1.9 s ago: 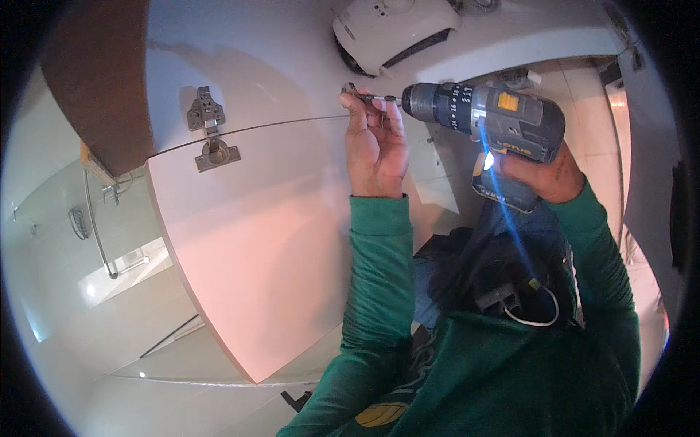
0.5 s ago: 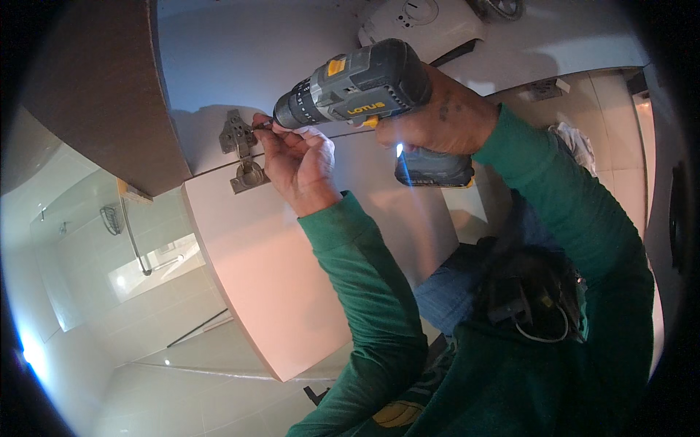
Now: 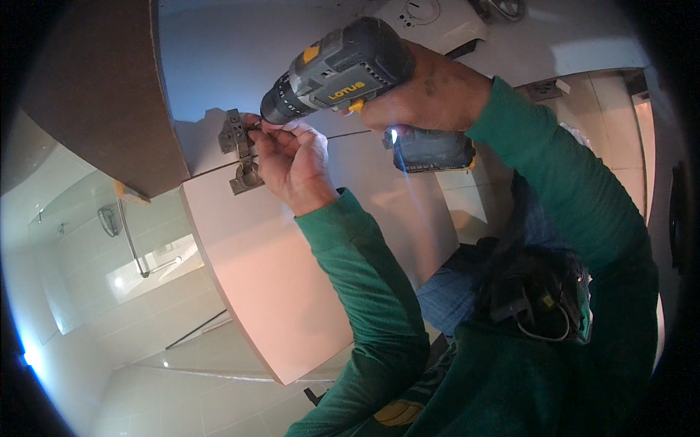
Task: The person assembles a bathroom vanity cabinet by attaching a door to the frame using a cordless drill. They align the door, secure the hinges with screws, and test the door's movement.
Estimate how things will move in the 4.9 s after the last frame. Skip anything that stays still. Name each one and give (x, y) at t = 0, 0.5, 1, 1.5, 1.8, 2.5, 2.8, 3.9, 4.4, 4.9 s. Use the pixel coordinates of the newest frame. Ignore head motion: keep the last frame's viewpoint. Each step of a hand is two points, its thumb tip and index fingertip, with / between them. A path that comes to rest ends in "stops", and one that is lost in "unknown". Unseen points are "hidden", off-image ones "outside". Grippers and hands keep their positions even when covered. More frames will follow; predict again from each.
grey and yellow cordless drill: (350, 79) (338, 52) (337, 50) (338, 54) (335, 54) (451, 103) (548, 114) (615, 275) (662, 301) hidden
brown cabinet door with white inner face: (306, 253) (306, 253) (306, 253) (306, 253) (306, 253) (306, 253) (306, 253) (306, 253) (336, 260) (378, 200)
left hand: (247, 130)/(248, 119) (278, 118)/(283, 105) (313, 111)/(324, 88) (320, 115)/(330, 93) (338, 122)/(340, 94) (337, 130)/(310, 133) (308, 95)/(237, 133) (210, 364)/(202, 316) (239, 358)/(211, 304) (294, 383)/(208, 299)
right hand: (370, 123)/(380, 118) (362, 103)/(344, 95) (356, 101)/(355, 95) (351, 107)/(360, 102) (350, 105)/(373, 98) (461, 145)/(448, 110) (534, 145)/(534, 106) (606, 280)/(612, 263) (659, 279)/(664, 274) unknown

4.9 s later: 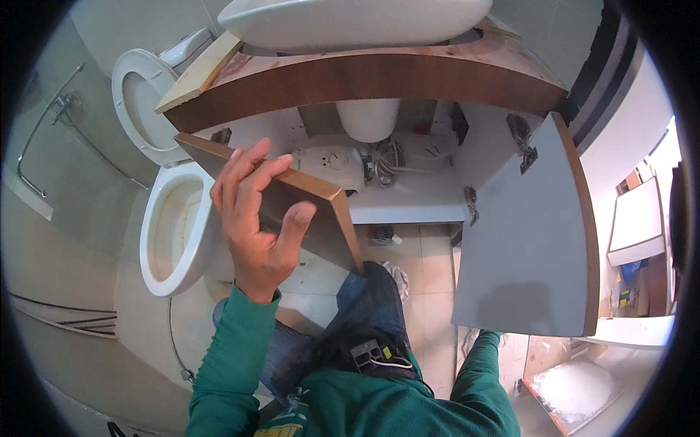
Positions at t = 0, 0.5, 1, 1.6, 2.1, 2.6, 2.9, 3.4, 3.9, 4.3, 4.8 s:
brown cabinet door with white inner face: (301, 213) (286, 187) (297, 173) (294, 164) stops
brown cabinet door with white inner face: (527, 240) (527, 240) (527, 240) (522, 238) (483, 202) (448, 166) stops
left hand: (316, 203)/(285, 163) (337, 150)/(312, 125) (192, 180)/(188, 173) (223, 203)/(202, 201) (218, 206)/(205, 200) (223, 207)/(211, 199) (221, 208)/(209, 198) (218, 211)/(202, 201) (217, 217)/(204, 202) stops
right hand: (506, 300)/(506, 300) (502, 282)/(499, 283) (517, 279)/(513, 281) (630, 310)/(605, 270) (416, 305)/(407, 313) (354, 260)/(362, 233) (391, 241)/(393, 246) (395, 350)/(399, 360) (386, 363)/(391, 365) stops

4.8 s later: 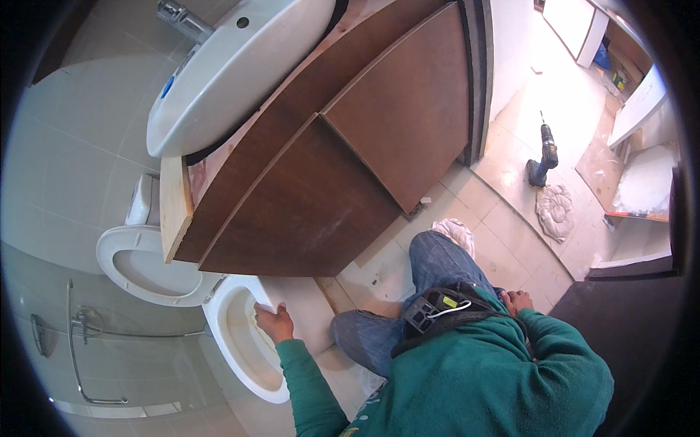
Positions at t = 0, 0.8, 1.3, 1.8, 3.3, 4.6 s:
left hand: (282, 307)/(258, 303) (284, 305)/(257, 304) (290, 297)/(262, 295) (349, 325)/(325, 323) (347, 310)/(344, 306) (340, 264)/(347, 255)
right hand: (502, 294)/(507, 296) (503, 290)/(508, 293) (520, 271)/(520, 273) outside unknown

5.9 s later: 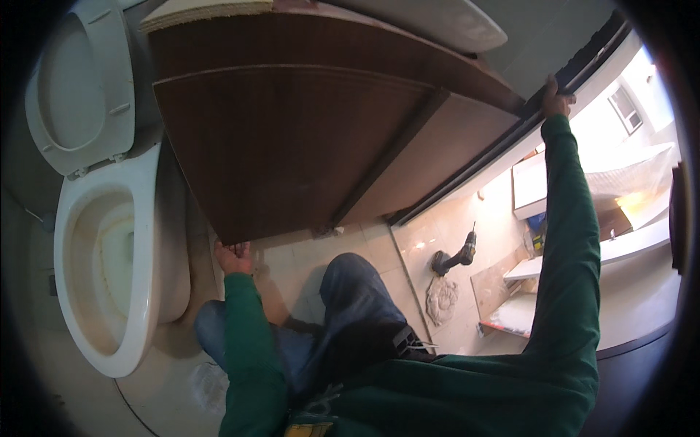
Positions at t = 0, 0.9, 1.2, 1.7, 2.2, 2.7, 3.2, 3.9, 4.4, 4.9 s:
left hand: (216, 239)/(227, 233) (215, 238)/(226, 233) (210, 238)/(221, 233) (218, 238)/(229, 232) (223, 245)/(229, 237) (228, 232)/(239, 230) (228, 230)/(236, 230) (237, 234)/(248, 226) (238, 242)/(260, 233) (339, 257)/(337, 259)
right hand: (549, 74)/(575, 103) (553, 74)/(578, 94) (547, 72)/(569, 89) (553, 77)/(581, 105) (549, 90)/(568, 99) (555, 75)/(569, 100) (549, 71)/(571, 100) (554, 64)/(564, 84) (553, 77)/(565, 86) (546, 81)/(562, 95)

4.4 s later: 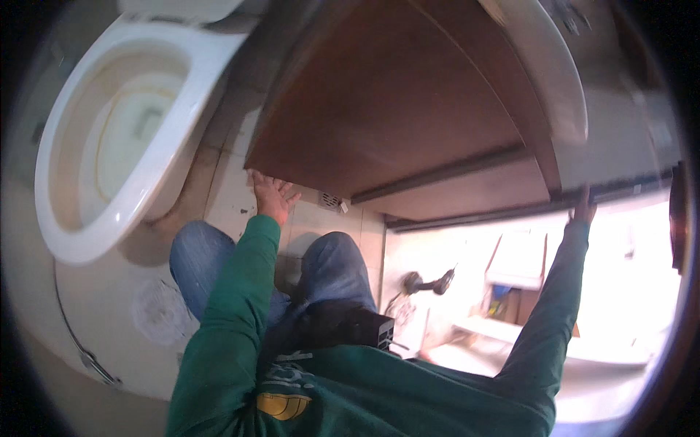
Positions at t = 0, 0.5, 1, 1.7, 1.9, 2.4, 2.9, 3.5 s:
brown cabinet door with white inner face: (465, 191) (465, 191) (465, 191) (479, 196) (474, 192) (453, 168) (455, 168) (465, 207)
left hand: (253, 170)/(274, 173) (339, 232)/(334, 233) (485, 174)/(488, 140) (482, 200)/(485, 173) (471, 204)/(480, 191) (463, 183)/(466, 154) (461, 198)/(467, 159) (465, 252)/(463, 237)
right hand: (586, 184)/(590, 196) (580, 185)/(584, 201) (582, 183)/(580, 204) (584, 192)/(580, 206) (585, 193)/(582, 209) (581, 180)/(571, 196) (582, 182)/(574, 203) (575, 181)/(573, 204)

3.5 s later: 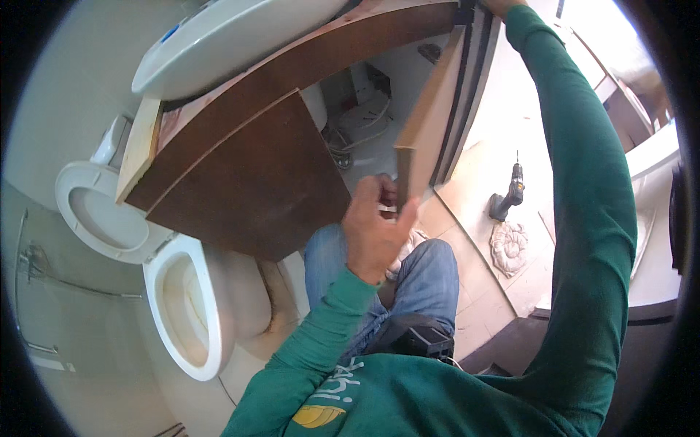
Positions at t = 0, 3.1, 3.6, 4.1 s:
brown cabinet door with white inner face: (429, 126) (509, 146) stops
left hand: (414, 198)/(394, 191) (263, 261)/(277, 261) (322, 241)/(339, 242) (429, 164)/(436, 172)

